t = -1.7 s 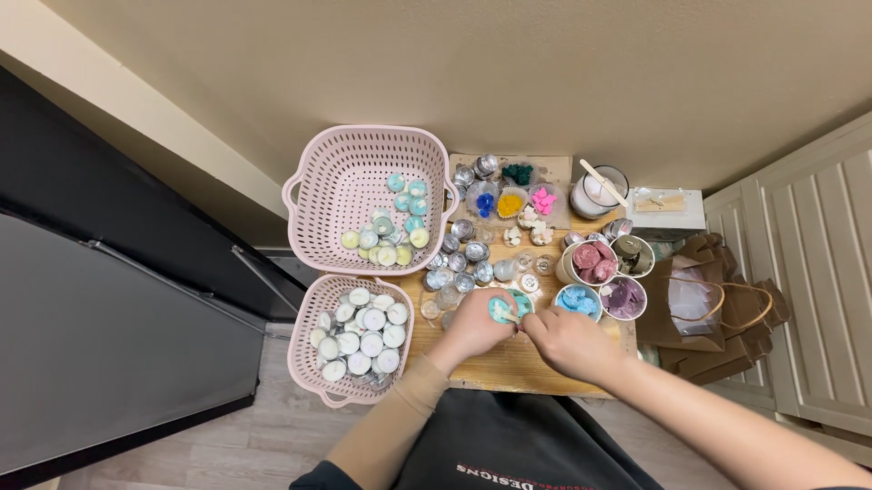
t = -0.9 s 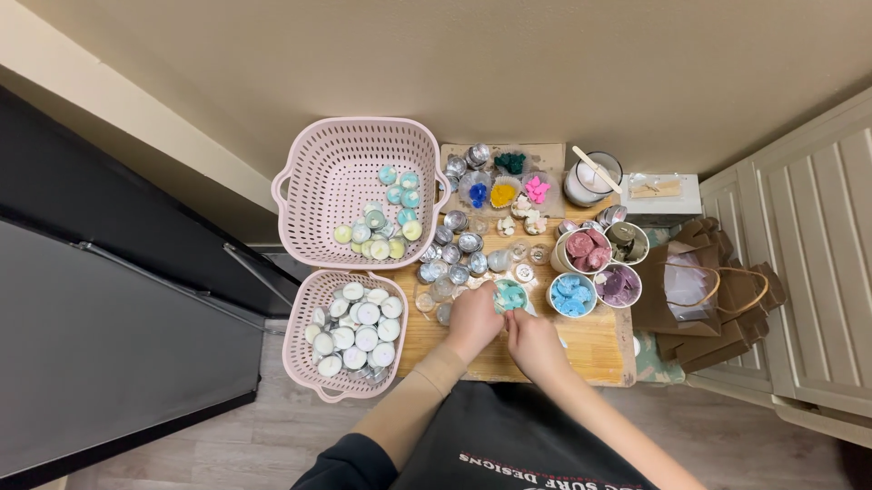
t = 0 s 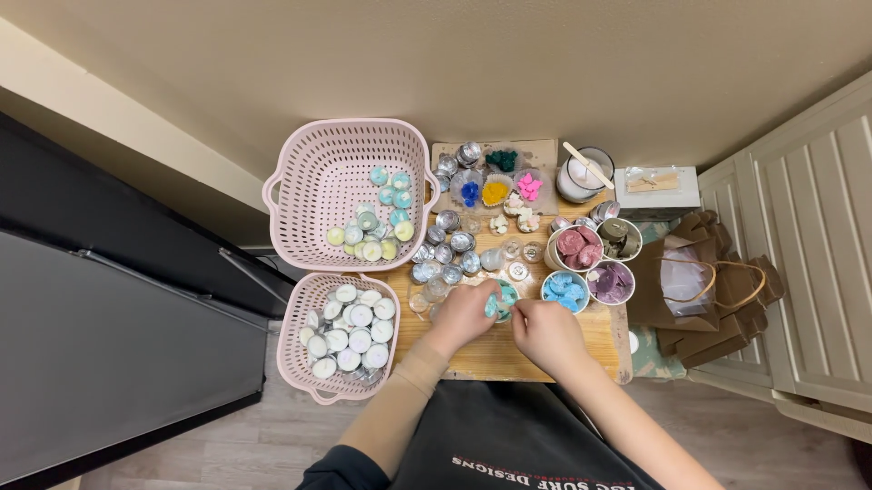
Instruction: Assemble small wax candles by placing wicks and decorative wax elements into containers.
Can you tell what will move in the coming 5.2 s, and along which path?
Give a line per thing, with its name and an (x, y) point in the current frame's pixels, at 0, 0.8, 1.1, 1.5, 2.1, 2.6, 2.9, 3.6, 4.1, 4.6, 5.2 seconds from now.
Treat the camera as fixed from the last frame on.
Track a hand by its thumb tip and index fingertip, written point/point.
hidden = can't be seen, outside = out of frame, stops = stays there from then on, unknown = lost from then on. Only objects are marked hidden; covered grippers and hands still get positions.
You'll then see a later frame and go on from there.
left hand: (497, 309)/(496, 296) (508, 309)/(505, 295) (503, 305)/(499, 291) (507, 314)/(504, 297) (501, 334)/(509, 314) (497, 328)/(503, 309) (499, 322)/(499, 306) (493, 316)/(510, 293) (494, 314)/(515, 295) (486, 323)/(513, 300) (503, 328)/(502, 299)
right hand: (512, 311)/(516, 316) (515, 298)/(519, 308) (516, 302)/(518, 312) (512, 306)/(517, 313) (506, 310)/(520, 322) (522, 305)/(530, 320) (518, 306)/(520, 324) (529, 311)/(526, 327) (529, 314)/(526, 333) (532, 307)/(533, 327) (528, 305)/(533, 327)

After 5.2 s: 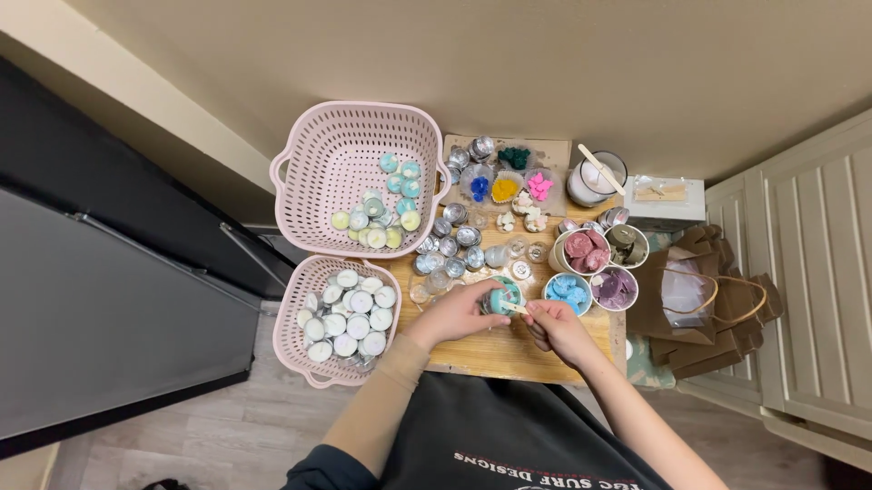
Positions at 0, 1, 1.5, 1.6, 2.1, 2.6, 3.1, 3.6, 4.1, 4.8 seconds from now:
wooden craft stick: (515, 308) (503, 303) (506, 299) (507, 305) (519, 306) (524, 313) (531, 307) (530, 316) (524, 315) (534, 300)
clear tealight cup with teal wax: (496, 302) (482, 301) (476, 298) (478, 300) (475, 297) (484, 303) (474, 296) (440, 285) (439, 280) (441, 276)
left hand: (507, 324)/(507, 294) (486, 311)/(487, 291) (485, 309)/(480, 286) (490, 310)/(486, 288) (485, 309)/(482, 288) (498, 316)/(486, 296) (499, 313)/(482, 289) (452, 293)/(439, 271) (447, 292)/(436, 263) (419, 262)/(407, 240)
right hand: (532, 303)/(534, 325) (510, 301)/(513, 313) (519, 305)/(517, 299) (520, 311)/(517, 301) (534, 307)/(532, 305) (540, 317)/(542, 314) (548, 309)/(539, 324) (546, 324)/(541, 324) (539, 323)/(537, 323) (548, 311)/(544, 314)

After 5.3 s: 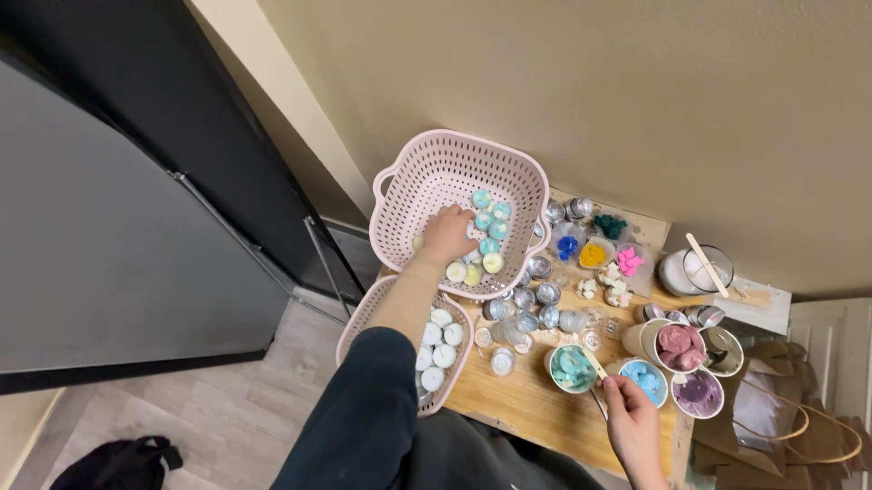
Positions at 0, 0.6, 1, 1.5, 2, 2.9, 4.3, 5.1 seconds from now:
wooden craft stick: (595, 363) (594, 366) (603, 374) (622, 338) (618, 329) (637, 346) (612, 342) (591, 389)
clear tealight cup with teal wax: (482, 219) (482, 219) (483, 211) (545, 315) (581, 343) (601, 347) (596, 365) (596, 391)
left hand: (472, 244)/(472, 219) (486, 230)/(490, 205) (481, 228)/(478, 200) (549, 332)/(543, 299) (500, 254)/(497, 231) (481, 211)/(480, 201) (587, 375)/(579, 340) (585, 384)/(585, 368)
right hand: (609, 382)/(599, 385) (608, 385)/(598, 388) (615, 392)/(605, 395) (610, 357)/(598, 367) (594, 340)/(587, 338) (614, 360)/(608, 359) (625, 363)/(607, 372) (605, 399)/(613, 414)

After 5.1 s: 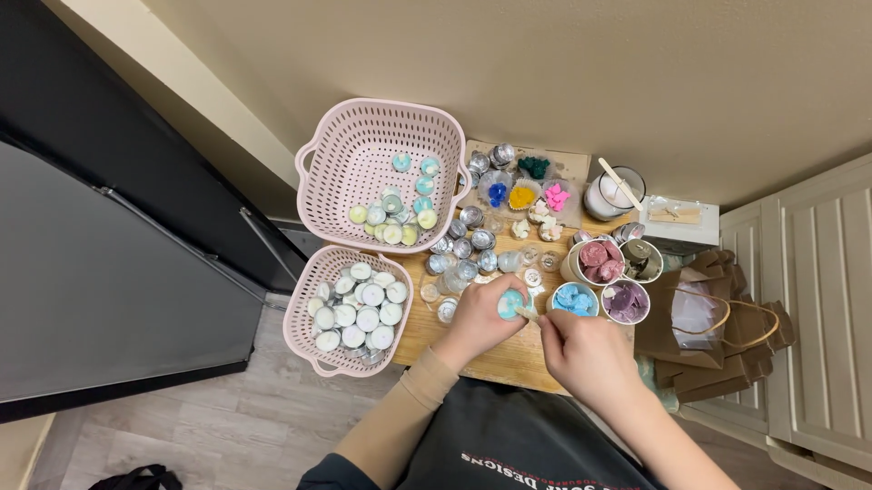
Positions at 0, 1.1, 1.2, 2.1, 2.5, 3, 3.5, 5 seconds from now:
wooden craft stick: (529, 314) (516, 317) (515, 317) (519, 324) (516, 325) (528, 316) (521, 338) (525, 303)
clear tealight cup with teal wax: (510, 304) (510, 312) (508, 312) (509, 324) (510, 322) (505, 320) (512, 341) (503, 299)
left hand: (526, 313)/(523, 298) (532, 325)/(526, 308) (531, 322)/(525, 305) (523, 334)/(524, 314) (525, 333)/(525, 316) (520, 335)/(522, 314) (513, 355)/(521, 335) (498, 309)/(498, 294)
right hand: (541, 321)/(552, 334) (527, 313)/(538, 332) (529, 310)/(539, 330) (531, 321)/(542, 330) (526, 316)/(546, 337) (538, 312)/(554, 327) (522, 328)/(543, 340) (537, 307)/(537, 308)

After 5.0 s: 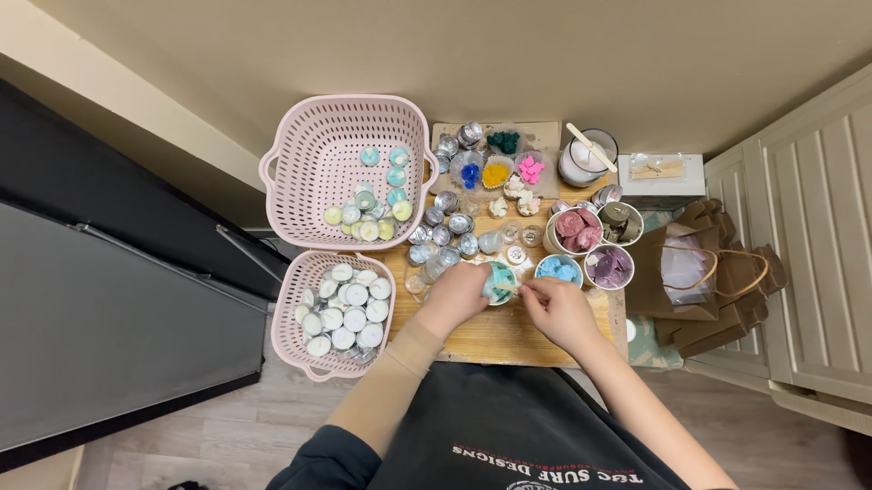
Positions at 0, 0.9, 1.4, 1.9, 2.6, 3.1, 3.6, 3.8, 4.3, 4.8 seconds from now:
left hand: (485, 296)/(483, 281) (493, 298)/(497, 271) (491, 300)/(498, 274) (479, 290)/(489, 272) (503, 302)/(499, 269) (502, 287)/(501, 279) (488, 270)/(501, 276) (486, 267)/(499, 277) (488, 269)/(493, 265) (483, 288)/(484, 262)

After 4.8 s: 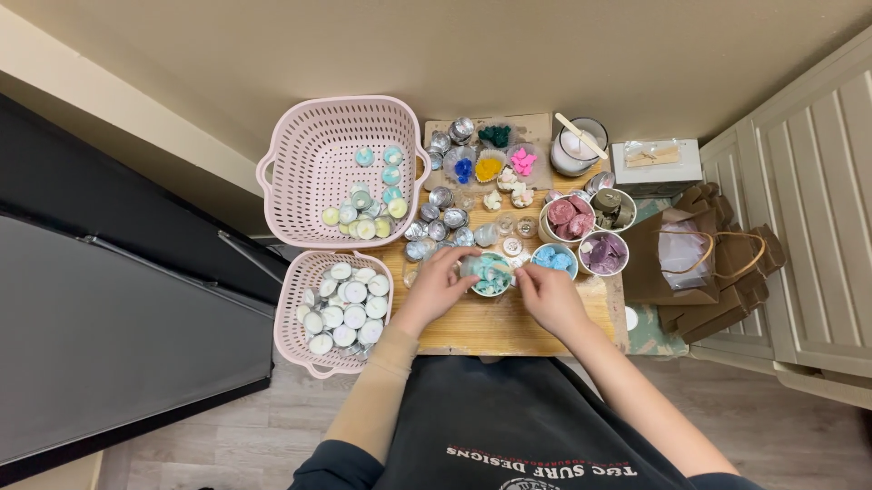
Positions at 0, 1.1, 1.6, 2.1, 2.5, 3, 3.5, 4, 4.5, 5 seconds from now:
wooden craft stick: (504, 268) (514, 279) (510, 282) (507, 283) (506, 279) (510, 280) (518, 273) (502, 275) (527, 277) (517, 275)
clear tealight cup with teal wax: (471, 268) (426, 289) (427, 298) (425, 306) (424, 307) hidden hidden hidden hidden hidden
left hand: (478, 281)/(478, 254) (437, 297)/(422, 271) (440, 308)/(422, 286) (439, 311)/(418, 286) (432, 318)/(419, 290) (435, 316)/(424, 286) (441, 320)/(432, 288) (404, 284)/(390, 261) (370, 176)/(358, 153) (380, 172)/(366, 155)
right hand: (516, 272)/(518, 279) (524, 284)/(525, 286) (524, 287)/(522, 292) (521, 289)/(520, 294) (521, 286)/(520, 293) (524, 285)/(524, 292) (528, 280)/(525, 287) (519, 283)/(518, 281) (533, 282)/(536, 281) (526, 283)/(527, 284)

